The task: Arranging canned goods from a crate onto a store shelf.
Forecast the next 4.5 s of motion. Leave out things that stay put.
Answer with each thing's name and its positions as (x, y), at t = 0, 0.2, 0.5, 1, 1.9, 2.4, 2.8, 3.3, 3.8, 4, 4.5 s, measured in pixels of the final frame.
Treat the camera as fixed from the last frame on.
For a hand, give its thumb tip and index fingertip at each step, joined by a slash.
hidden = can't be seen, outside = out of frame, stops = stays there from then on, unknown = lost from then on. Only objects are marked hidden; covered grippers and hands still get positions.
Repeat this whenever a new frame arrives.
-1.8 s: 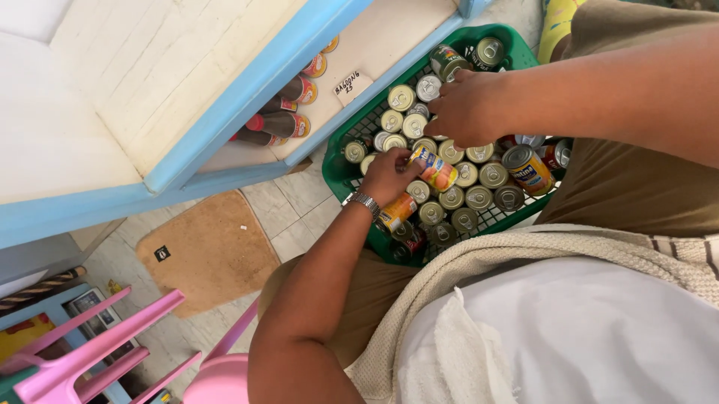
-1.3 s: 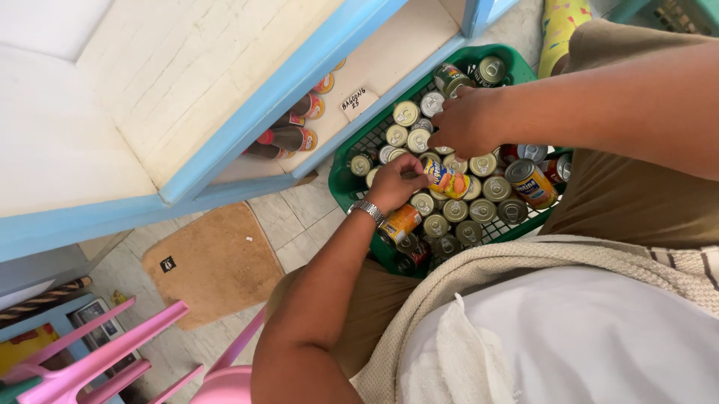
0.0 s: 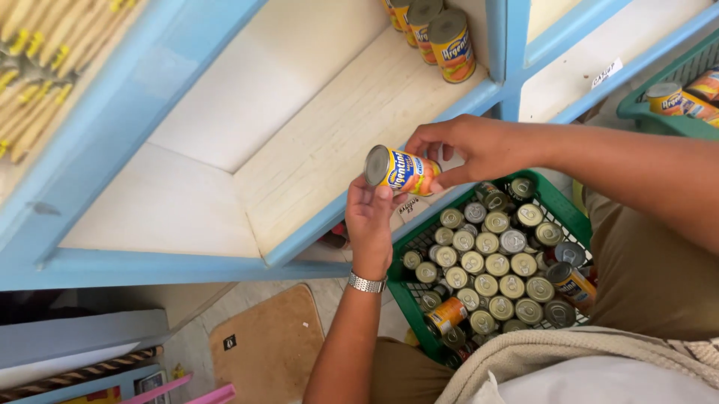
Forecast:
yellow Argentina can: (403, 171) (390, 132) (400, 99) (405, 94) (403, 72) (394, 48) (392, 32) (387, 22) (385, 20) (384, 17) (395, 44)
left hand: (386, 186)/(376, 167) (371, 151)/(362, 136) (385, 111)/(373, 97) (395, 109)/(383, 94) (401, 117)/(388, 87) (391, 90)/(382, 63) (391, 75)/(379, 47) (386, 50)/(386, 37) (381, 46)/(382, 36) (382, 47)/(384, 39) (407, 59)/(406, 58)
right hand: (439, 193)/(411, 162) (418, 165)/(398, 122) (420, 129)/(409, 87) (433, 113)/(418, 80) (418, 130)/(422, 94) (422, 111)/(410, 72) (406, 93)/(404, 61) (400, 83)/(403, 42) (396, 88)/(399, 40) (400, 89)/(399, 42) (428, 141)/(421, 110)

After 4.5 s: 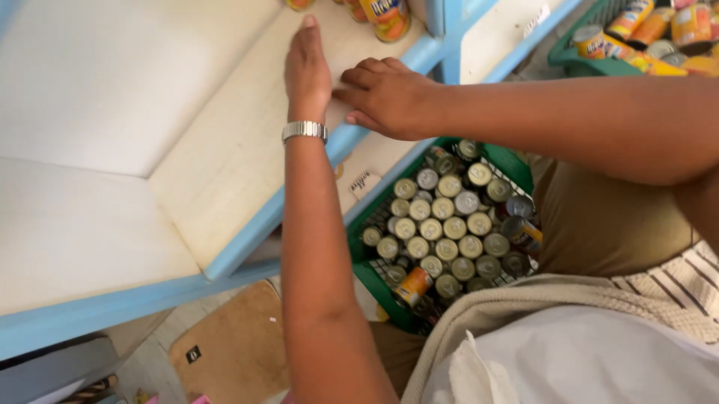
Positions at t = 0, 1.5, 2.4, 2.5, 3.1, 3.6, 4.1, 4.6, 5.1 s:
yellow Argentina can: (522, 235) (520, 227) (456, 195) (443, 196) (434, 192) (427, 174) (433, 173) (363, 109) (335, 95)
left hand: (314, 21)/(318, 21) (513, 246)/(518, 207) (442, 207)/(437, 181) (430, 207)/(425, 182) (421, 191)/(417, 190) (410, 180)/(403, 177) (405, 181)/(404, 179) (340, 142)/(324, 115) (321, 123)/(305, 105)
right hand: (357, 120)/(343, 85) (453, 184)/(419, 167) (454, 184)/(422, 165) (456, 183)/(423, 165) (459, 201)/(451, 194) (444, 182)/(439, 171) (450, 174)/(435, 162) (398, 134)/(367, 103) (361, 113)/(341, 72)

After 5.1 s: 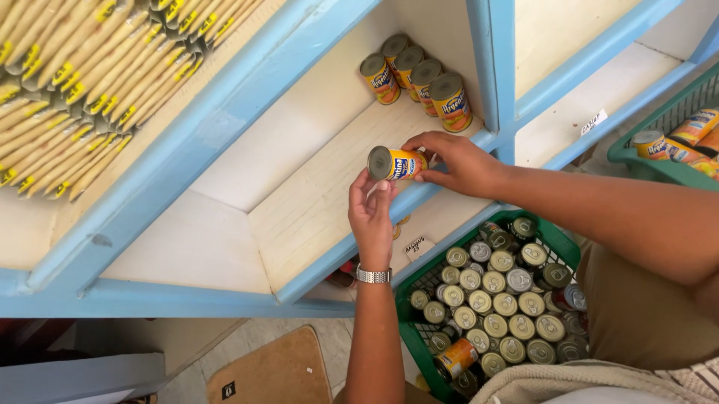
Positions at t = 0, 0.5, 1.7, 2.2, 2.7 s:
yellow Argentina can: (398, 164) (397, 150) (400, 110) (403, 103) (399, 96)
left hand: (384, 184)/(373, 168) (406, 187)/(378, 154) (403, 151)/(386, 122) (402, 151)/(395, 120) (401, 151)/(394, 114)
right hand: (418, 180)/(407, 148) (419, 166)/(408, 134) (419, 162)/(410, 134) (414, 158)/(408, 126) (408, 156)/(408, 120)

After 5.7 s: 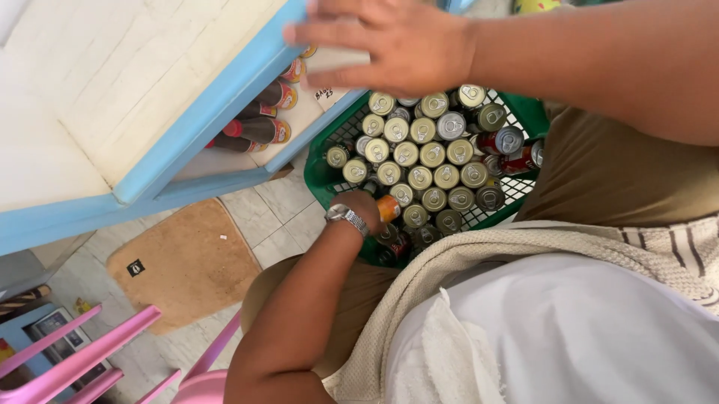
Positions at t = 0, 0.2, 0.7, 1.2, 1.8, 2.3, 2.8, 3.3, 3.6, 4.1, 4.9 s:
yellow and red pull-tab Argentina can: (384, 210) (381, 177) (372, 140) (346, 126) (306, 122) outside outside outside outside outside outside
left hand: (383, 228)/(366, 211) (382, 203)/(363, 178) (376, 162)/(356, 120) (319, 111)/(318, 104) (310, 128)/(303, 98) (292, 31)/(241, 9) outside outside outside outside outside
right hand: (355, 82)/(315, 88) (379, 115)/(338, 127) (411, 125)/(383, 116) (380, 123)/(354, 94) (362, 87)/(312, 56) (318, 34)/outside outside outside outside outside outside

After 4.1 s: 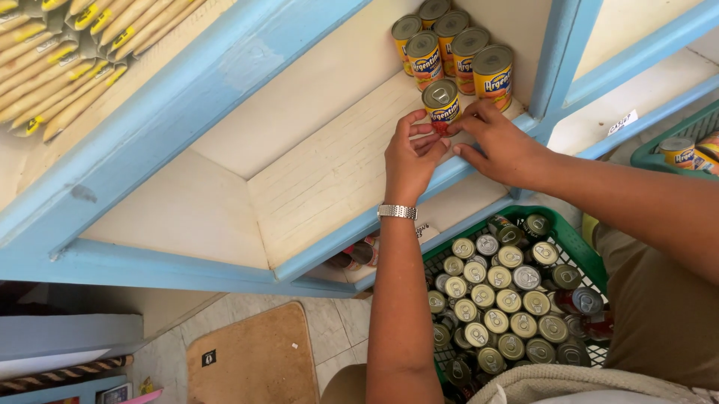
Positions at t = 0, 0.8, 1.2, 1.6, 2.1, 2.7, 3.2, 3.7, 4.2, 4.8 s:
yellow and red pull-tab Argentina can: (443, 108) (443, 96) (444, 91) (442, 82) (444, 77) (438, 66) hidden hidden hidden hidden
left hand: (448, 141)/(426, 112) (442, 139)/(426, 103) (442, 139)/(428, 101) (440, 138)/(436, 105) (439, 140)/(442, 104) (441, 136)/(440, 95) (437, 120)/(431, 99) (465, 210)/(469, 201) (477, 322)/(455, 314) (443, 311)/(438, 313)
right hand: (457, 153)/(452, 131) (456, 151)/(453, 114) (454, 150)/(449, 112) (452, 148)/(445, 109) (453, 146)/(444, 113) (451, 142)/(443, 108) (455, 141)/(447, 121) (475, 161)/(462, 151) (514, 256)/(486, 245) (521, 264)/(490, 249)

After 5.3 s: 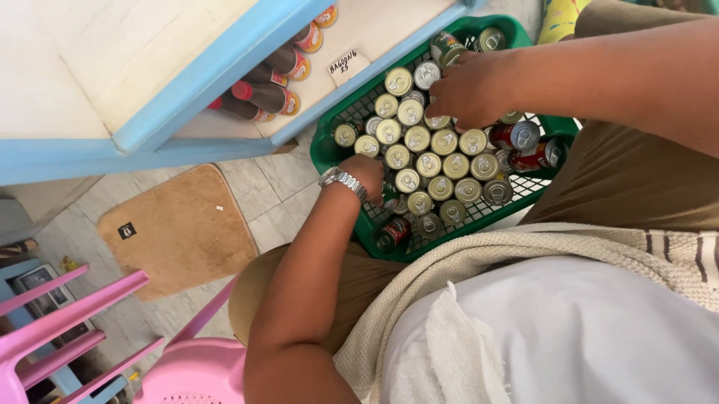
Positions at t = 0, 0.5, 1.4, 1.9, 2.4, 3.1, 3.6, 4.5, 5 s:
green Uni-Pak can: (388, 191) (398, 145) (328, 49) outside (103, 2) outside outside outside outside
left hand: (377, 208)/(374, 185) (393, 162)/(384, 130) (343, 83)/(327, 59) (227, 51)/(196, 9) (180, 45)/(135, 12) (169, 57)/outside (149, 25)/outside (147, 19)/outside (143, 26)/outside
right hand: (461, 134)/(428, 118) (440, 147)/(391, 120) (379, 91)/(342, 37) (249, 43)/outside (186, 39)/outside (164, 26)/outside (137, 12)/outside (149, 7)/outside (152, 13)/outside

